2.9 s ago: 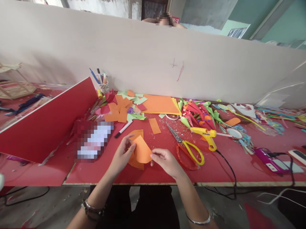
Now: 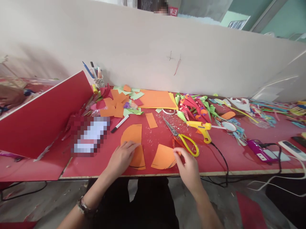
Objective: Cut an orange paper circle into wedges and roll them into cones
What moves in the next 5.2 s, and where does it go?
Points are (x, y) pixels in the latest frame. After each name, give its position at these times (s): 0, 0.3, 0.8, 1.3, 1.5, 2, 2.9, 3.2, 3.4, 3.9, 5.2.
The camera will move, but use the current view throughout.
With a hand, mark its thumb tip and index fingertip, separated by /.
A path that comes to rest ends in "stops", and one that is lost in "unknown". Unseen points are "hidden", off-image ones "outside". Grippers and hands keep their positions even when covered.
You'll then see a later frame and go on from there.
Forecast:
stack of orange paper wedges: (138, 162) (138, 162) (135, 160) (135, 157) (134, 158) (133, 156) (135, 147) (136, 146) (136, 147) (136, 145) (128, 143)
orange paper wedge: (164, 157) (138, 145) (136, 156) (136, 149) (135, 151) hidden hidden hidden hidden hidden hidden
left hand: (131, 150)/(139, 144) (121, 146)/(124, 137) (130, 161)/(128, 152) (130, 150)/(128, 139) (128, 150)/(127, 136) (131, 156)/(130, 144) (130, 149)/(130, 147) (134, 150)/(133, 152) (135, 150)/(134, 154) (134, 148)/(127, 157) (127, 148)/(123, 156)
right hand: (175, 153)/(171, 152) (151, 153)/(147, 152) (140, 163)/(139, 150) (143, 151)/(139, 141) (138, 156)/(139, 140) (138, 156)/(138, 142) (146, 147)/(143, 143) (148, 148)/(143, 141) (146, 148)/(142, 141) (148, 143)/(144, 144) (129, 83)/(129, 86)

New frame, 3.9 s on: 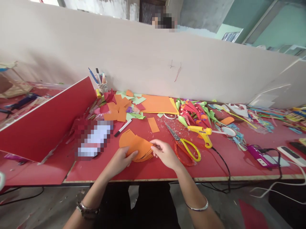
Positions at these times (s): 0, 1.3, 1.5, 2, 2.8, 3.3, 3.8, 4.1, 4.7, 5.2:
stack of orange paper wedges: (141, 148) (134, 148) (136, 147) (135, 147) (136, 145) (147, 125) (143, 121) stops
folded orange paper wedge: (128, 139) (128, 139) (128, 139) (128, 139) (128, 139) (135, 146) (132, 152) (136, 149) (146, 151) (143, 155)
left hand: (138, 152)/(131, 160) (132, 151)/(127, 160) (132, 151)/(127, 161) (132, 151)/(127, 160) (134, 150)/(131, 157) (142, 165)/(142, 148) (130, 164)/(138, 159) (134, 151)/(138, 152) (139, 149)/(139, 148) (144, 150)/(140, 159)
right hand: (151, 147)/(148, 148) (133, 89)/(132, 91) (130, 104)/(130, 100) (130, 104)/(129, 104) (146, 115)/(143, 117) (154, 126)/(152, 127) (153, 128)/(153, 120) (149, 156)/(147, 145) (150, 151)/(147, 144) (148, 154)/(145, 148)

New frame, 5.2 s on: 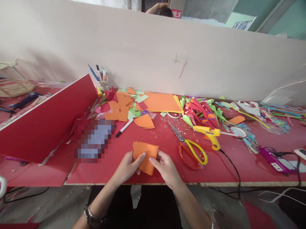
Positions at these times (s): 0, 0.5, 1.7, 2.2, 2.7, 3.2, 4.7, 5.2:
folded orange paper wedge: (145, 156) (145, 158) (145, 161) (144, 175) (141, 176) (142, 175) (147, 146) (144, 150)
left hand: (146, 153)/(142, 162) (145, 152)/(142, 163) (141, 151)/(140, 163) (144, 162)/(138, 171) (139, 157)/(130, 170) (141, 158)/(136, 167) (137, 156)/(139, 157) (142, 158)/(136, 165)
right hand: (150, 158)/(147, 151) (154, 153)/(147, 153) (155, 152)/(158, 163) (146, 161)/(155, 168) (154, 162)/(156, 168) (149, 159)/(147, 163) (160, 143)/(159, 151) (144, 160)/(148, 144)

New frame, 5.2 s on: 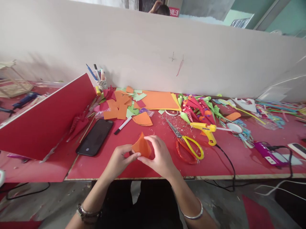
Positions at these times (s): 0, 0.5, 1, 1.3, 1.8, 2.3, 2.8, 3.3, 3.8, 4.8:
folded orange paper wedge: (142, 146) (139, 154) (147, 152) (149, 153) (152, 153) (157, 152) (170, 150) (153, 154) stops
orange paper wedge with pen marks: hidden hidden hidden hidden hidden (148, 158) (149, 157) (136, 148) (130, 142) (130, 142)
left hand: (140, 153)/(134, 160) (140, 158)/(138, 165) (126, 155)/(128, 156) (134, 153)/(142, 147) (144, 155)/(144, 144) (144, 155)/(145, 143) (144, 155)/(145, 144) (138, 154)/(143, 139) (145, 154)/(146, 154) (150, 164)/(152, 163)
right hand: (141, 155)/(145, 139) (143, 154)/(142, 147) (159, 142)/(163, 149) (160, 145)/(162, 152) (161, 147)/(162, 153) (166, 148)/(166, 154) (179, 147)/(180, 153) (162, 144)/(161, 138) (157, 161)/(156, 145) (160, 162)/(155, 161)

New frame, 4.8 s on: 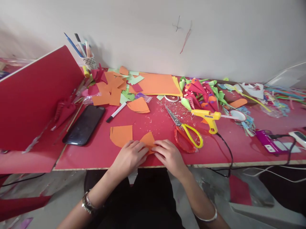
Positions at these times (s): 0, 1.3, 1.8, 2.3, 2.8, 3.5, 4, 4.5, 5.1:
folded orange paper wedge: (148, 142) (150, 143) (149, 143) (149, 144) (150, 144) (149, 143) (149, 144) (152, 148) (150, 156)
left hand: (145, 154)/(147, 152) (146, 147)/(140, 151) (145, 147)/(138, 153) (145, 147)/(137, 151) (145, 147)/(138, 151) (144, 148)/(138, 149) (137, 149)/(142, 137) (148, 170)/(152, 154) (147, 169)/(151, 155)
right hand: (155, 152)/(151, 151) (161, 150)/(160, 153) (161, 150)/(160, 153) (161, 150)/(161, 153) (166, 151)/(160, 150) (151, 162)/(147, 152) (164, 161)/(158, 152) (162, 155)/(155, 149) (151, 170)/(150, 158)

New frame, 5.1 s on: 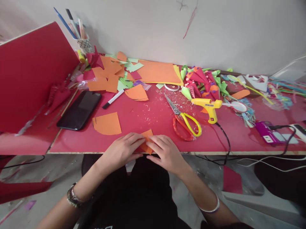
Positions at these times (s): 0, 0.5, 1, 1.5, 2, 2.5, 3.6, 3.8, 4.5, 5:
folded orange paper wedge: (146, 142) (146, 138) (145, 139) (144, 138) (145, 137) (146, 136) (143, 136) (140, 140) (142, 138) (148, 136)
left hand: (143, 155)/(148, 141) (143, 147)/(144, 143) (137, 143)/(133, 145) (135, 142)/(128, 147) (131, 141)/(143, 137) (128, 154)/(141, 141) (126, 164)/(138, 142) (129, 158)/(137, 133) (136, 139)/(143, 135) (137, 140)/(150, 137)
right hand: (147, 156)/(146, 145) (150, 144)/(148, 144) (148, 141)/(151, 144) (148, 138)/(154, 144) (149, 138)/(153, 141) (149, 137)/(153, 139) (150, 142)/(144, 131) (145, 143)/(140, 135) (149, 137)/(148, 139) (162, 138)/(160, 140)

